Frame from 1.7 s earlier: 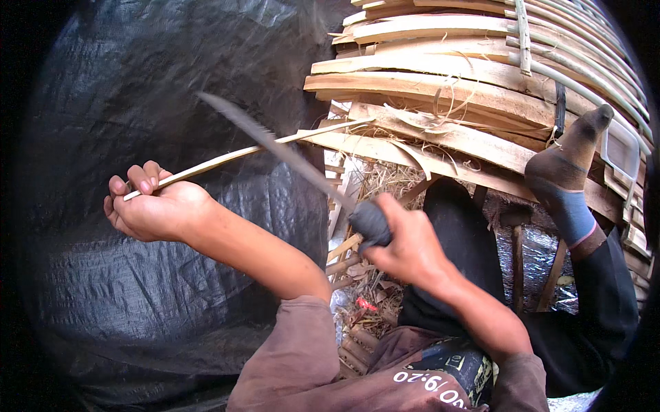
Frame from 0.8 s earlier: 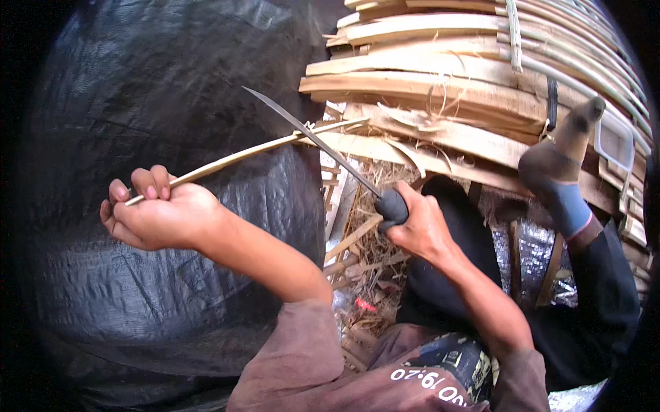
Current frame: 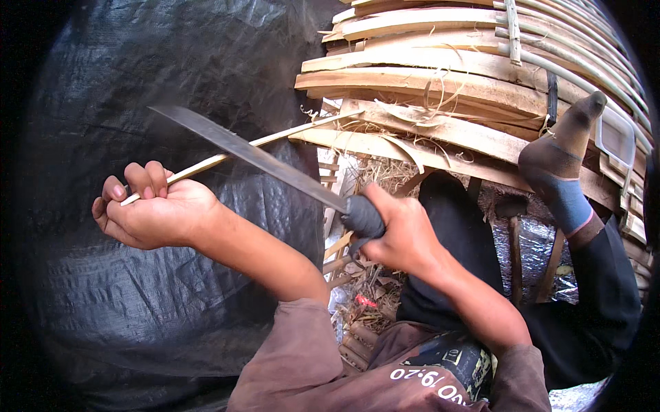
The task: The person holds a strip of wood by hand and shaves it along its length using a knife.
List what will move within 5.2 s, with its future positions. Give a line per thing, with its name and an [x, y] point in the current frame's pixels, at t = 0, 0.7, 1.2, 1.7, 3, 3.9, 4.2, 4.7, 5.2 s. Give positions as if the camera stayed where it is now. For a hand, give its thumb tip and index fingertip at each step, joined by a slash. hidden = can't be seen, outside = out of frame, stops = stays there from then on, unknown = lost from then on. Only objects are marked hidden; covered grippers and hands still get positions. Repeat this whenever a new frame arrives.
thin pale wood strip: [239, 150] [233, 144] [233, 138] [239, 139] [235, 157] [236, 158] [234, 157] [219, 152] [229, 165]
long knife with dark wrapped handle: [272, 166] [363, 134] [387, 141] [336, 140] [283, 182] [410, 170] [293, 174] [372, 191] [290, 157]
left hand: [118, 186]/[101, 184] [120, 173]/[104, 180] [115, 170]/[100, 165] [109, 171]/[91, 172] [110, 199]/[97, 200] [120, 193]/[102, 193] [108, 205]/[99, 206] [102, 185]/[101, 193] [117, 210]/[113, 220]
right hand: [369, 229]/[370, 199] [397, 197]/[406, 179] [412, 201]/[423, 187] [385, 218]/[392, 197] [375, 253]/[373, 219] [438, 227]/[447, 211] [378, 250]/[384, 220] [429, 280]/[436, 249] [365, 236]/[367, 206]

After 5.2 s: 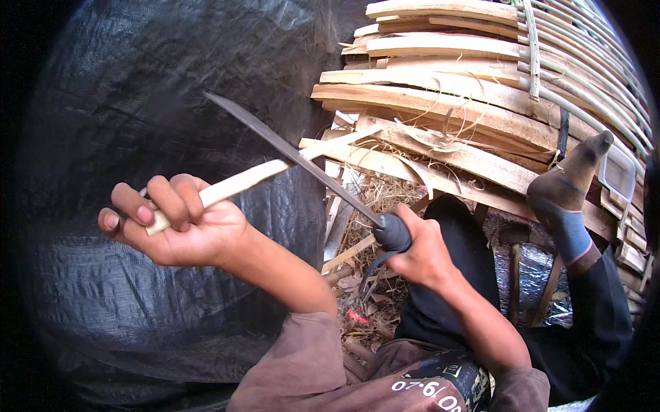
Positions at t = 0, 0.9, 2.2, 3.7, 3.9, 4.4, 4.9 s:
thin pale wood strip: [262, 171] [280, 157] [278, 177] [265, 169] [267, 165] [268, 172] [265, 162]
long knife with dark wrapped handle: [311, 168] [317, 154] [343, 161] [323, 170] [368, 147] [347, 162] [331, 169]
left hand: [127, 205]/[123, 216] [115, 201]/[135, 204] [139, 232]/[138, 234] [122, 206]/[123, 215] [126, 205]/[132, 217] [125, 218]/[135, 227] [118, 199]/[133, 211]
right hand: [379, 255]/[384, 226] [396, 221]/[400, 196] [409, 232]/[413, 209] [393, 233]/[398, 207] [412, 211]/[416, 193] [408, 224]/[410, 202] [414, 229]/[417, 203]

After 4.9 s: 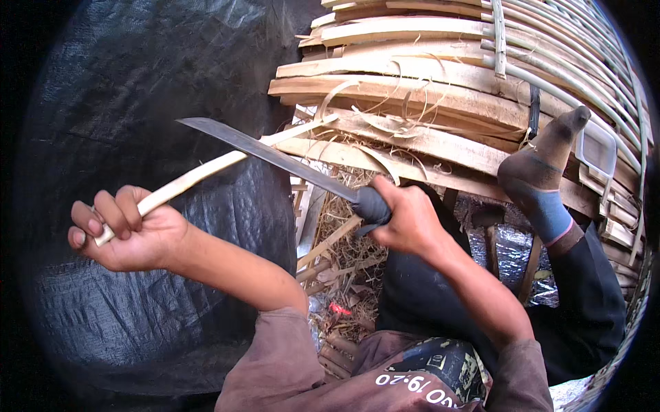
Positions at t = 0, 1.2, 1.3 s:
thin pale wood strip: [211, 167] [187, 159] [179, 160]
long knife with dark wrapped handle: [289, 164] [394, 187] [394, 178]
left hand: [78, 225]/[92, 235] [70, 223]/[59, 220] [65, 235]/[56, 233]
right hand: [381, 218]/[381, 191] [418, 253]/[427, 231] [423, 253]/[432, 231]

